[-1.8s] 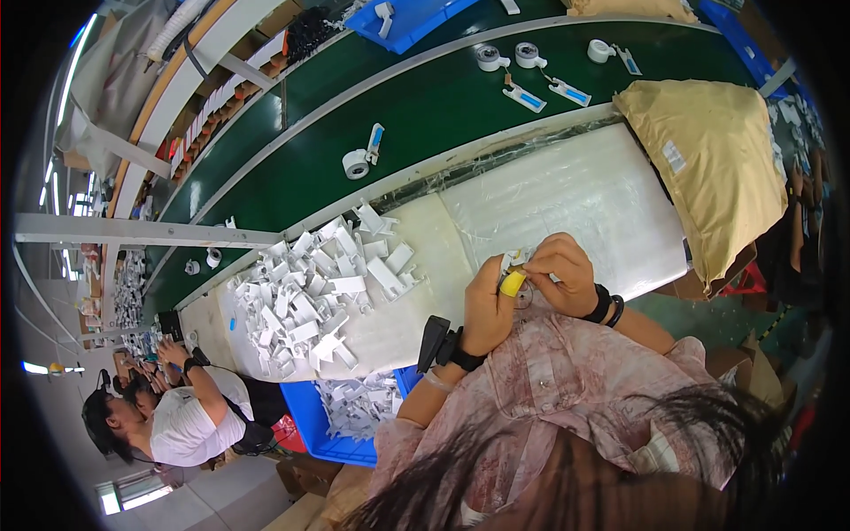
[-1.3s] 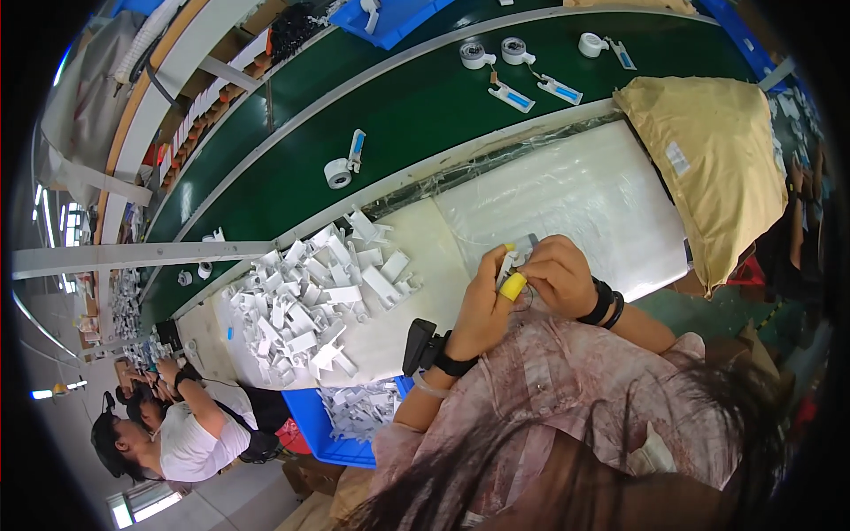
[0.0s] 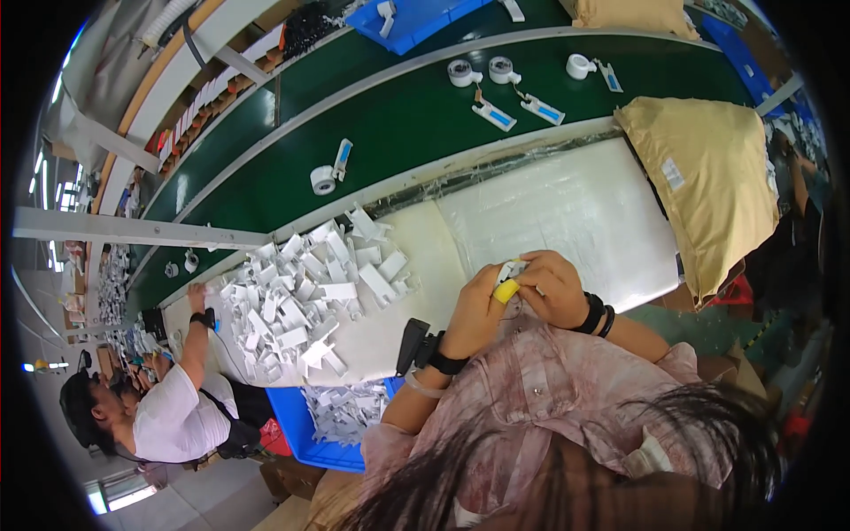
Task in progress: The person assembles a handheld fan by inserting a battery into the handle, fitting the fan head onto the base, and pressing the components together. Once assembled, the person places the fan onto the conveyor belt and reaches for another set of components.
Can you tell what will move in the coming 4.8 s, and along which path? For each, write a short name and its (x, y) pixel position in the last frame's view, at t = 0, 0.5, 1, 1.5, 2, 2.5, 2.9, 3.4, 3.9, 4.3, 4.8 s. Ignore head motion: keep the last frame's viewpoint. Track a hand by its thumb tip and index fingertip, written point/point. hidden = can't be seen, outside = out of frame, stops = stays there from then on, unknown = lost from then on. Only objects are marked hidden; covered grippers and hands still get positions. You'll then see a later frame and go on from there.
white handheld fan with blue battery: (510, 275) (423, 165) (383, 149) stops
white handheld fan with blue battery: (478, 96) (478, 96) (461, 101) (482, 234) (515, 285) (501, 287) (508, 288) (514, 290) (514, 291) (516, 288) (522, 288)
left hand: (503, 287)/(510, 264) (415, 170)/(417, 157) (392, 180)/(384, 161) (479, 237)/(460, 202) (495, 265)/(507, 258) (495, 275)/(503, 262) (502, 296)/(505, 262) (505, 304)/(510, 271) (508, 309)/(513, 278) (514, 302)/(510, 272) (521, 301)/(516, 271)
right hand: (518, 283)/(519, 277) (512, 150)/(506, 142) (470, 108)/(467, 103) (487, 212)/(483, 205) (519, 252)/(516, 241) (531, 271)/(531, 264) (524, 290)/(523, 286) (531, 293)/(525, 292) stops

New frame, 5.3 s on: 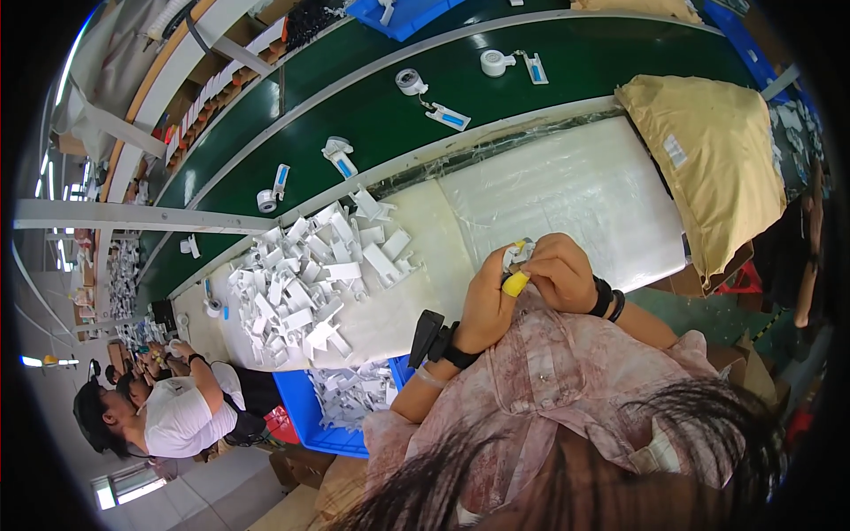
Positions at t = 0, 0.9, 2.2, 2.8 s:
left hand: (514, 271)/(516, 245) (509, 272)/(510, 253) (513, 281)/(513, 264) (513, 285)/(512, 259)

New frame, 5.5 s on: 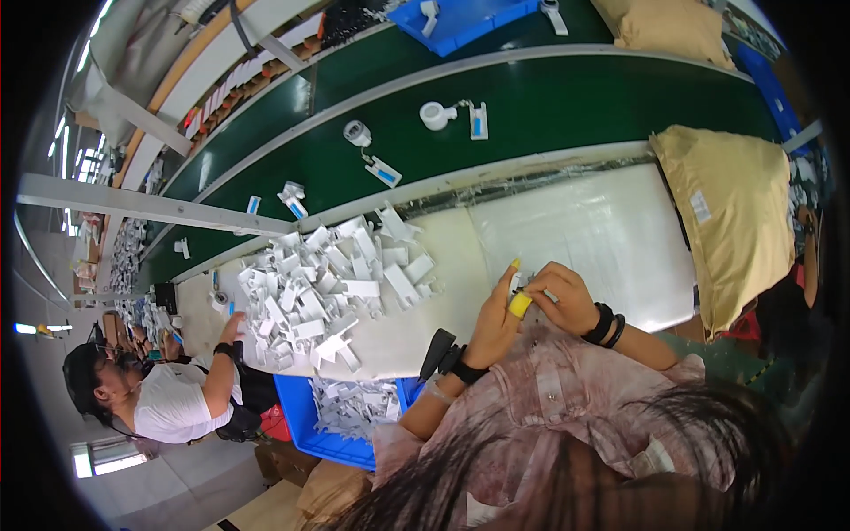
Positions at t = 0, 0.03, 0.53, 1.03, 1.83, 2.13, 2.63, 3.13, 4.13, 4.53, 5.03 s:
white handheld fan with blue battery: (522, 287) (519, 278) (534, 124) (416, 126) stops
white handheld fan with blue battery: (371, 155) (371, 155) (371, 155) (351, 159) (564, 282) (561, 290) (568, 300) (568, 312) (559, 320) stops
left hand: (515, 298)/(512, 271) (509, 291)/(506, 261) (370, 182)/(358, 189) (359, 181)/(352, 184) (490, 297)/(500, 283) (502, 289)/(507, 262) (524, 280)/(531, 268) (539, 308)/(546, 281) (545, 320)/(547, 292) (546, 318)/(544, 287) (542, 313)/(546, 285)
right hand: (530, 295)/(529, 288) (528, 286)/(528, 280) (552, 127)/(551, 123) (525, 235)/(521, 230) (523, 283)/(513, 275) (546, 303)/(535, 297) (560, 284)/(562, 277) (565, 299)/(567, 295) (562, 308)/(564, 306) stops

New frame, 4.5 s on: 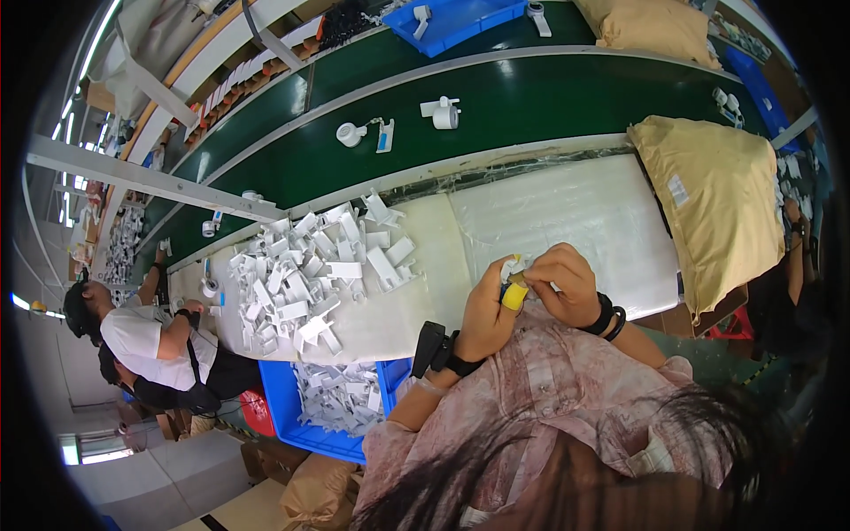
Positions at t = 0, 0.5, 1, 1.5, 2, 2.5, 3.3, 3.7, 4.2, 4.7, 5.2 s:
white handheld fan with blue battery: (514, 271) (519, 269) (513, 270) (509, 202) (515, 107) (485, 107) stops
white handheld fan with blue battery: (365, 134) (365, 134) (365, 134) (365, 134) (341, 142) (346, 145) (460, 276) (455, 297) (467, 293) (491, 294) (499, 297)
left hand: (517, 290)/(515, 261) (513, 285)/(517, 257) (509, 279)/(513, 266) (426, 224)/(430, 206) (368, 157)/(352, 158) (354, 173)/(354, 163) (467, 287)/(469, 260) (486, 294)/(485, 271) (489, 283)/(491, 260) (500, 298)/(503, 272) (504, 305)/(505, 273)
right hand: (532, 280)/(531, 274) (534, 281)/(532, 277) (529, 282)/(528, 277) (529, 198)/(529, 198) (535, 114)/(532, 107) (503, 216)/(501, 211) (507, 289)/(503, 294) (504, 288)/(505, 280) (523, 276)/(522, 270) (522, 288)/(523, 282) (521, 291)/(523, 286)

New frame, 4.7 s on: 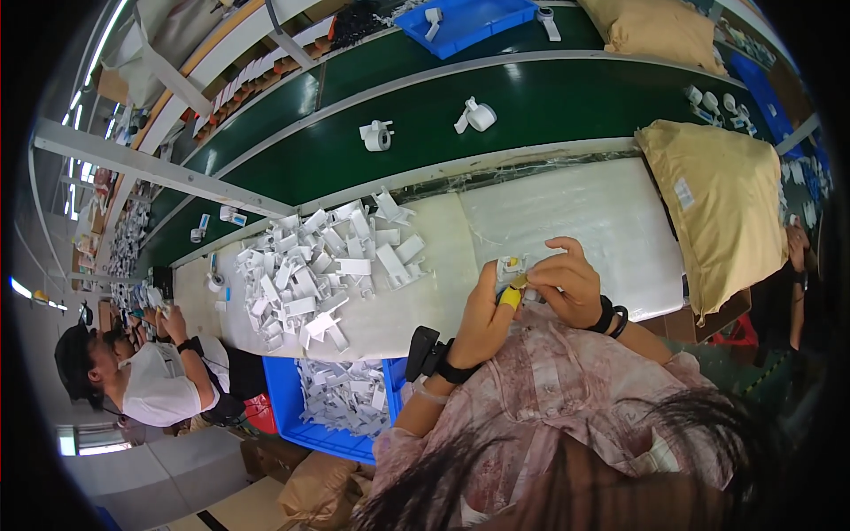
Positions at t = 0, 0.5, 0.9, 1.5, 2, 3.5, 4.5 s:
white handheld fan with blue battery: (513, 275) (518, 278) (519, 280) (519, 275) (518, 272) (526, 294) (475, 265)
left hand: (510, 294)/(514, 268) (514, 302)/(515, 270) (516, 302)/(517, 273) (513, 287)/(519, 280) (505, 289)/(505, 265) (508, 296)/(515, 275) (464, 245)/(464, 229)
right hand: (533, 284)/(533, 278) (531, 287)/(533, 282) (530, 286)/(531, 281) (528, 287)/(528, 283) (524, 290)/(525, 285) (501, 226)/(515, 234) (514, 235)/(500, 236)

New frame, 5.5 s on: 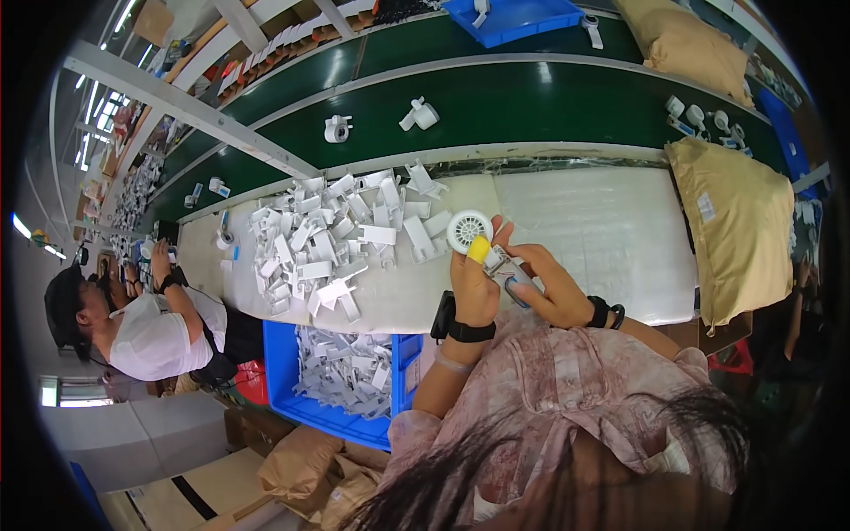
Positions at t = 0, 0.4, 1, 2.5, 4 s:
white handheld fan with blue battery: (487, 252) (483, 255) (493, 247) (401, 305) (418, 267)
white plastic handle cover: (420, 238) (420, 238) (420, 238) (419, 239) (442, 268)
left hand: (478, 237)/(477, 217) (466, 241)/(475, 219) (474, 233)/(490, 213) (380, 305)/(386, 290) (408, 262)/(398, 251)
right hand: (515, 292)/(509, 249) (512, 298)/(510, 250) (521, 292)/(519, 244) (434, 237)/(418, 238) (458, 285)/(455, 260)

